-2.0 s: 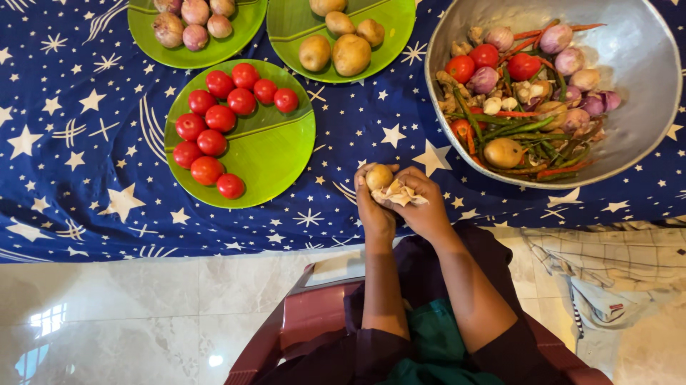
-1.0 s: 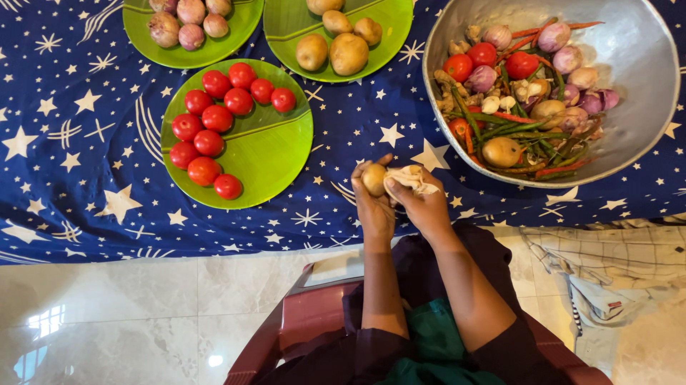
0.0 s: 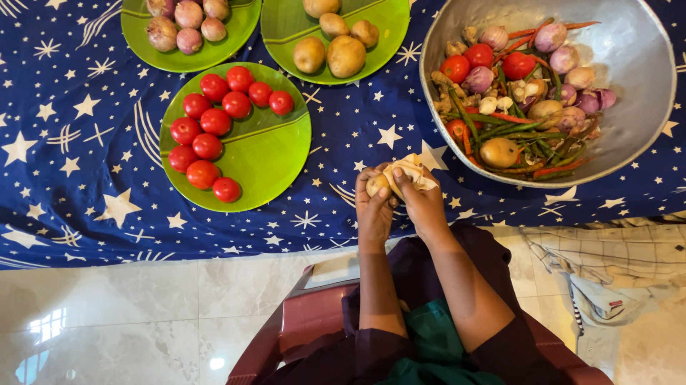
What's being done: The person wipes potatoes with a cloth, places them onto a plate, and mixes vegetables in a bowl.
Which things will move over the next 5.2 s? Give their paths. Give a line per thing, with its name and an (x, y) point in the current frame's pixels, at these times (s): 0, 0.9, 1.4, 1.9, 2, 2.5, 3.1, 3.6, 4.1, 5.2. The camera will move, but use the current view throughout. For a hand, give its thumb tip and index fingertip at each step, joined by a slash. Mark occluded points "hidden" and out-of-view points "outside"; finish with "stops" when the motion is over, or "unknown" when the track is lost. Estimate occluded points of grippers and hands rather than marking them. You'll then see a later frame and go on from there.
small yellow-brown potato: (378, 186) (377, 179) (379, 189) (373, 174) (373, 174) (373, 173) (378, 176) (379, 182) (383, 180) (375, 175)
crumpled cream cloth: (412, 174) (404, 178) (408, 176) (399, 186) (399, 186) (397, 190) (405, 179) (413, 174) (418, 170) (401, 185)
left hand: (382, 185)/(374, 172) (366, 181)/(377, 169) (358, 179)/(374, 174) (352, 181)/(367, 162) (350, 183)/(366, 161) (347, 184)/(365, 160) (370, 179)/(373, 164) (396, 185)/(374, 168) (384, 180)/(380, 164) (353, 183)/(367, 162)
right hand: (398, 171)/(394, 167) (387, 179)/(388, 173) (393, 174)/(392, 170) (376, 189)/(386, 185) (375, 191)/(386, 186) (373, 197)/(384, 189) (385, 181)/(388, 170) (394, 175)/(395, 170) (402, 168)/(401, 165) (376, 191)/(391, 184)

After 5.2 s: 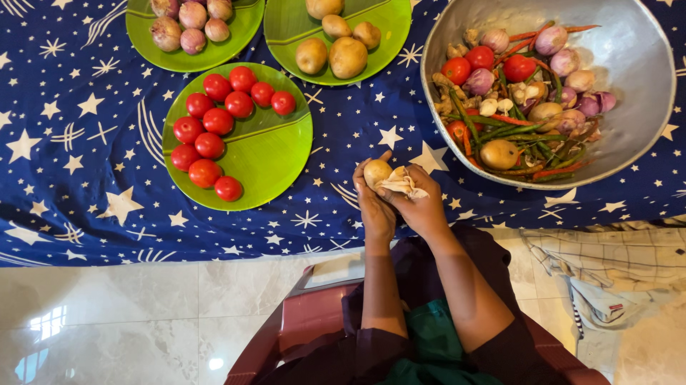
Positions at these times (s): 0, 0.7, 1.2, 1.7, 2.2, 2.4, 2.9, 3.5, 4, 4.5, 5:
small yellow-brown potato: (377, 173) (392, 175) (394, 179) (390, 176) (387, 176) (386, 175) (387, 172) (391, 176) (392, 178) (390, 178) (389, 172)
crumpled cream cloth: (403, 184) (410, 176) (422, 167) (424, 167) (421, 173) (419, 177) (406, 189) (414, 175) (424, 167) (423, 170) (414, 181)
left hand: (355, 182)/(369, 161) (376, 187)/(389, 160) (378, 184)/(390, 162) (365, 183)/(383, 161) (359, 184)/(379, 159) (357, 183)/(377, 159) (359, 185)/(377, 158) (362, 183)/(389, 160) (358, 182)/(388, 162) (358, 182)/(385, 162) (361, 182)/(382, 158)
right hand: (378, 190)/(394, 183) (388, 178)/(400, 174) (407, 164)/(409, 159) (407, 165)/(414, 163) (405, 173)/(411, 168) (403, 176)/(411, 173) (389, 190)/(399, 184) (395, 174)/(405, 169) (408, 165)/(414, 161) (405, 168)/(410, 162) (390, 183)/(401, 178)

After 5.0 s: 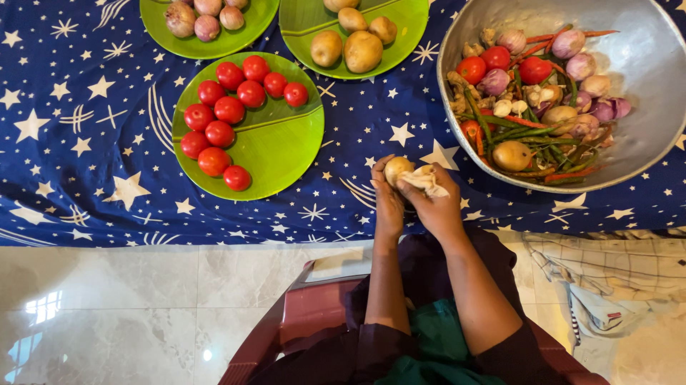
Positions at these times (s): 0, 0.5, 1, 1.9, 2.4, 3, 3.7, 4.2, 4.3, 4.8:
crumpled cream cloth: (423, 181) (429, 179) (440, 172) (432, 170) (414, 188) (422, 182) (436, 170) (435, 171) (434, 171) (424, 184)
left hand: (370, 180)/(391, 157) (373, 178)/(400, 159) (370, 177)/(399, 159) (372, 177)/(399, 158) (371, 175)/(393, 159) (376, 173)/(388, 162) (403, 178)/(400, 165) (373, 173)/(396, 165) (373, 173)/(396, 164) (363, 183)/(388, 158)
right hand: (400, 182)/(411, 178) (406, 176)/(417, 176) (420, 168)/(428, 168) (416, 169)/(419, 163) (395, 192)/(407, 182) (401, 185)/(411, 180) (417, 171)/(421, 164) (412, 170)/(419, 163) (412, 171)/(418, 165) (397, 188)/(410, 183)

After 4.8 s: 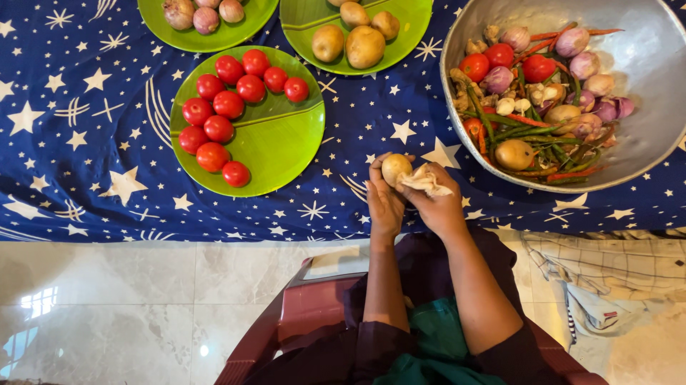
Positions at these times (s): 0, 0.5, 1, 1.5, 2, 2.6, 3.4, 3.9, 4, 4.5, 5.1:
small yellow-brown potato: (397, 169) (403, 169) (407, 180) (397, 173) (397, 172) (406, 178) (396, 174) (405, 179) (405, 179) (403, 178) (398, 176)
crumpled cream cloth: (424, 182) (420, 186) (439, 166) (429, 169) (421, 183) (440, 167) (433, 174) stops
left hand: (364, 181)/(388, 155) (379, 179)/(397, 156) (388, 185)/(404, 164) (384, 174)/(386, 158) (375, 181)/(388, 158) (410, 176)/(409, 162) (391, 172)/(392, 163) (390, 169)/(405, 162) (390, 170)/(406, 164) (382, 171)/(400, 163) (375, 175)/(389, 163)
right hand: (397, 186)/(410, 181) (395, 187)/(415, 180) (415, 167)/(420, 162) (413, 169)/(415, 162) (394, 188)/(410, 181) (421, 166)/(422, 161) (409, 174)/(413, 168) (420, 166)/(421, 162) (422, 165)/(420, 163) (422, 165)/(421, 159) (416, 167)/(418, 165)

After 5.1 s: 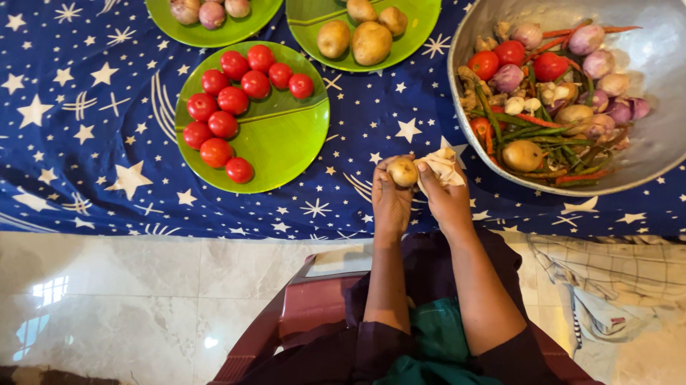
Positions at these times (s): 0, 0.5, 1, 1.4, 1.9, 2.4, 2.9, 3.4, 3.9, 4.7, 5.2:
small yellow-brown potato: (403, 172) (393, 175) (394, 174) (398, 179) (399, 180) (397, 181) (396, 178) (398, 182) (398, 183) (394, 194) (406, 201)
crumpled cream cloth: (442, 168) (420, 176) (418, 183) (425, 173) (435, 167) (430, 168) (411, 191) (423, 173) (429, 165) (443, 162) (438, 182)
left hand: (380, 171)/(395, 159) (365, 173)/(391, 157) (370, 169)/(393, 159) (375, 168)/(399, 159) (376, 168)/(399, 160) (372, 172)/(392, 165) (374, 172)/(394, 165) (379, 170)/(401, 164) (376, 170)/(397, 164) (359, 190)/(395, 179) (368, 175)/(386, 188)
right hand: (422, 164)/(423, 161) (400, 179)/(406, 171) (391, 188)/(402, 182) (405, 172)/(409, 163) (413, 165)/(415, 161) (412, 166)/(413, 163) (387, 198)/(400, 187) (401, 173)/(408, 165) (410, 161)/(418, 159) (434, 156)/(433, 147) (431, 179)/(431, 167)

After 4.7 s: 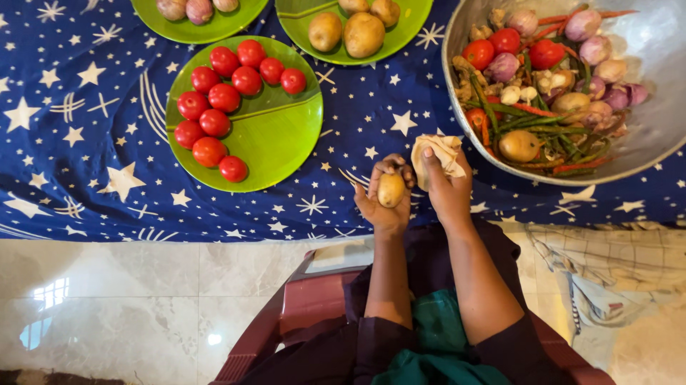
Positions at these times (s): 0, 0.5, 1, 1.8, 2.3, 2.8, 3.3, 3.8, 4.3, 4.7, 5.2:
small yellow-brown potato: (390, 189) (402, 197) (374, 214) (421, 242) (407, 224) (418, 226) (430, 234) (452, 237) (462, 218) (469, 209) (464, 209)
crumpled cream cloth: (438, 156) (434, 176) (445, 220) (454, 234) (451, 231) (462, 226) (462, 214) (471, 233) (478, 215) (480, 198) (484, 195)
left hand: (355, 186)/(390, 175) (363, 172)/(382, 183) (335, 193)/(352, 205) (388, 212)/(403, 225) (376, 201)/(392, 205) (389, 206)/(403, 212) (401, 204)/(411, 219) (428, 210)/(430, 214) (464, 218)/(448, 200) (467, 216)/(454, 195) (474, 219)/(459, 189)
right hand: (429, 150)/(428, 141) (426, 174)/(426, 161) (429, 217)/(428, 205) (433, 233)/(433, 224) (434, 233)/(431, 222) (439, 226)/(440, 213) (449, 214)/(445, 201) (447, 248)/(453, 209) (485, 219)/(466, 195) (487, 209)/(473, 184) (493, 194)/(469, 186)

